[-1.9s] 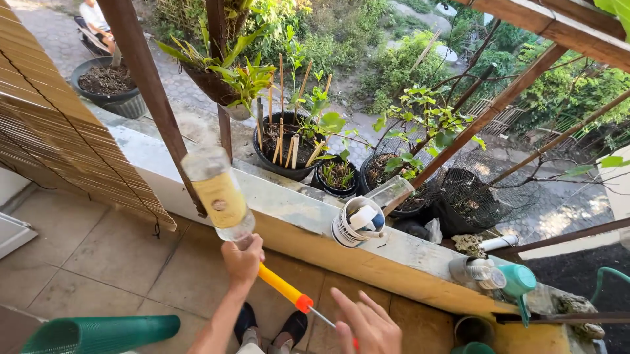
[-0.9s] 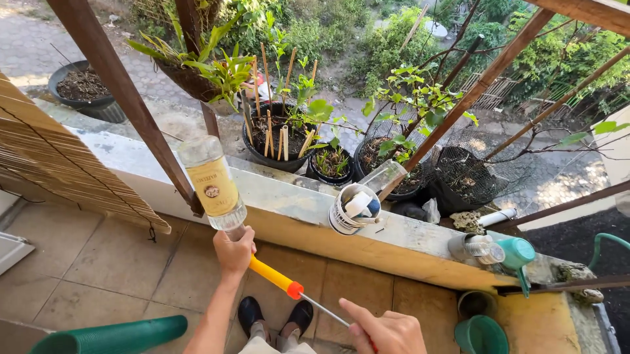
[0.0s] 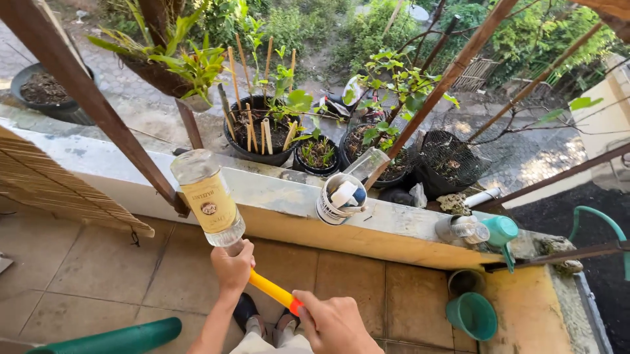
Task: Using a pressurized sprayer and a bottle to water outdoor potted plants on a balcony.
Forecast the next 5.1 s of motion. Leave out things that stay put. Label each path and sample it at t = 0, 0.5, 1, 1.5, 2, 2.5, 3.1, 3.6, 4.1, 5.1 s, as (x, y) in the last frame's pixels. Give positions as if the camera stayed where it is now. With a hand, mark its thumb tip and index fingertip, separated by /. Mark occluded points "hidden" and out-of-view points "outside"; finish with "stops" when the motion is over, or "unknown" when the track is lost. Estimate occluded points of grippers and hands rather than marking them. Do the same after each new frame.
clear bottle with yellow pump sprayer: (219, 224) (209, 215) (237, 224) (235, 223) (234, 236) (223, 242) (208, 220) (227, 230) (238, 217) (228, 226)
left hand: (249, 241)/(248, 249) (236, 231)/(239, 239) (263, 242)/(265, 250) (258, 237)/(260, 244) (255, 253)/(255, 261) (253, 256)/(251, 260) (236, 237)/(236, 247) (258, 241)/(257, 247) (261, 236)/(262, 243) (256, 240)/(257, 252)
right hand: (306, 309)/(301, 288) (341, 326)/(336, 298) (304, 302)/(300, 274) (311, 313)/(311, 293) (316, 329)/(312, 302) (285, 337)/(285, 322) (346, 347)/(328, 315) (303, 332)/(302, 299) (315, 324)/(302, 301) (299, 313)/(297, 292)

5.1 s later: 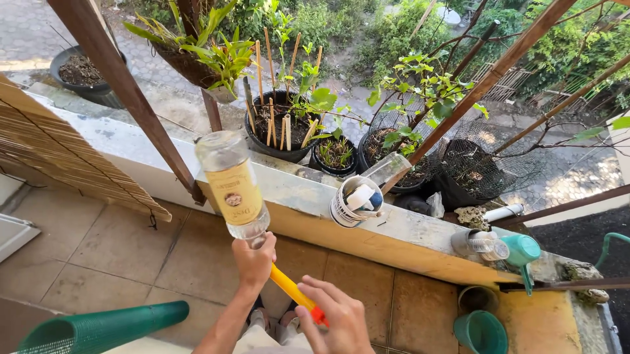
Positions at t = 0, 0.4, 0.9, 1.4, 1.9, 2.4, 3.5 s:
clear bottle with yellow pump sprayer: (244, 215) (250, 210) (237, 197) (244, 205) (247, 208) (232, 206) (242, 190)
left hand: (268, 233)/(268, 245) (272, 232)/(272, 235) (261, 217)/(262, 224) (270, 222)/(270, 230) (268, 226)/(266, 229) (258, 224)/(259, 230) (267, 215)/(265, 224)
right hand: (303, 309)/(304, 289) (316, 309)/(320, 293) (345, 322)/(362, 333) (329, 309)/(330, 292) (303, 313)/(305, 286) (327, 305)/(328, 280) unknown

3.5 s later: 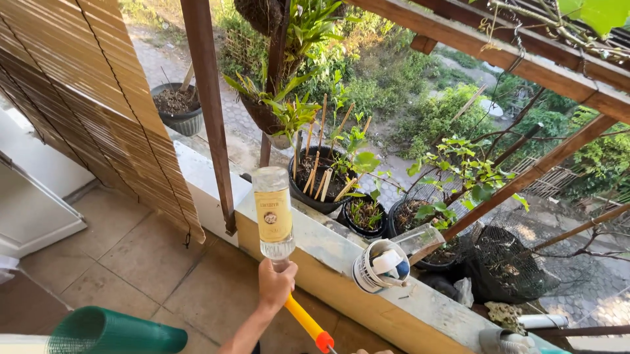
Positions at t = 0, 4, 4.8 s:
clear bottle with yellow pump sprayer: (276, 235) (285, 228) (252, 146)
left hand: (294, 264)/(290, 272) (300, 250)/(299, 253) (272, 157)/(258, 134)

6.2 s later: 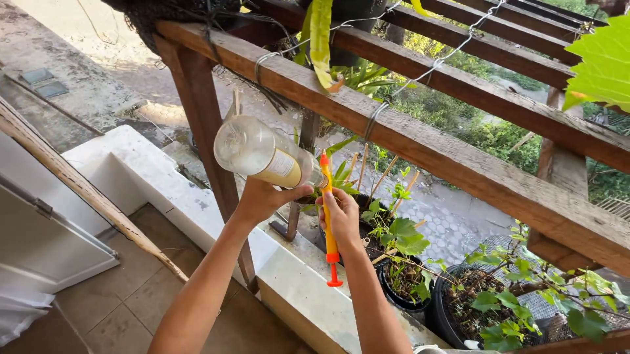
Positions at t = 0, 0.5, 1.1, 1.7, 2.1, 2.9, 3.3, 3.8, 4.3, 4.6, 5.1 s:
clear bottle with yellow pump sprayer: (294, 169) (290, 224) (297, 238) (303, 237) (314, 203) (322, 189) (312, 187) (344, 214) (402, 252) (435, 282) (497, 339)
left hand: (309, 193)/(299, 167) (305, 243)/(298, 231) (311, 259)/(303, 244) (318, 258)/(310, 246) (327, 214)/(320, 202) (338, 194)/(327, 185) (328, 194)/(316, 183) (356, 221)/(350, 209) (414, 266)/(412, 249) (450, 298)/(452, 282) (512, 345)/(511, 324)
right hand: (327, 192)/(321, 190) (324, 238)/(317, 238) (332, 264)/(326, 265) (335, 266)/(327, 268) (350, 247)/(343, 253) (361, 233)/(356, 243) (350, 229)/(344, 238) (363, 260)/(356, 265) (402, 304)/(395, 306) (431, 333)/(423, 335) outside

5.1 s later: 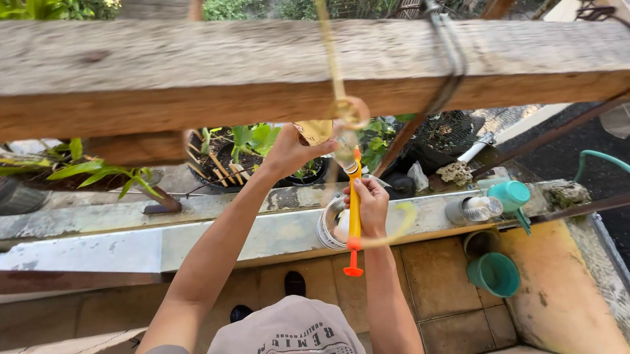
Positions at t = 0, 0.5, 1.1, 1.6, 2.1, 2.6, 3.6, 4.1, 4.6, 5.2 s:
clear bottle with yellow pump sprayer: (337, 148) (342, 162) (251, 171) (184, 199) (187, 245) (197, 258) (266, 266) (264, 267) (263, 262) (245, 271)
left hand: (336, 147)/(331, 130) (337, 153)/(329, 140) (254, 180)/(249, 164) (183, 209)/(179, 197) (174, 252)/(169, 243) (195, 262)/(190, 256) (270, 269)/(264, 255) (266, 269)/(263, 258) (262, 273)/(258, 257) (230, 281)/(239, 258)
right hand: (357, 180)/(354, 184) (356, 186)/(351, 190) (286, 207)/(283, 212) (235, 225)/(235, 230) (238, 217)/(232, 226) (255, 242)/(248, 257) (316, 273)/(312, 284) (314, 273)/(310, 284) (313, 237)/(301, 243) (322, 263)/(318, 250)

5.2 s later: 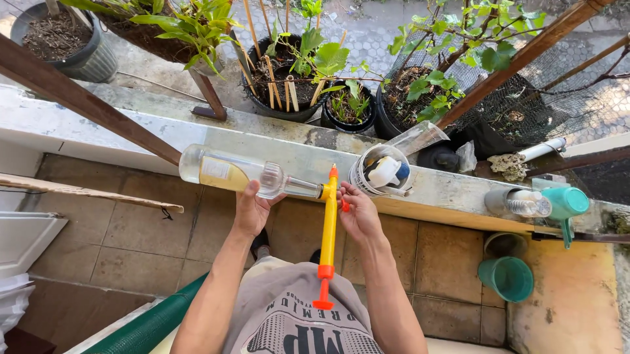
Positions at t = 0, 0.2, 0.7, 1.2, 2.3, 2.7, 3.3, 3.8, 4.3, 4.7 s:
clear bottle with yellow pump sprayer: (270, 180) (268, 181) (266, 182) (261, 181) (266, 186) (265, 187) (264, 191) (267, 197) (290, 182) (287, 170)
left hand: (255, 180)/(268, 165) (244, 178)/(267, 167) (244, 180)/(266, 171) (246, 178)/(257, 166) (244, 180)/(267, 175) (244, 183)/(267, 177) (243, 190)/(263, 180) (267, 205)/(257, 196) (299, 183)/(296, 171) (293, 170)/(291, 160)
right hand: (345, 196)/(343, 183) (348, 199)/(342, 193) (343, 201)/(339, 199) (354, 191)/(345, 192) (343, 185)/(337, 180) (336, 182)/(334, 182) (333, 185)/(329, 189) (326, 223)/(321, 213) (314, 222)/(306, 224) (314, 211)/(305, 213)

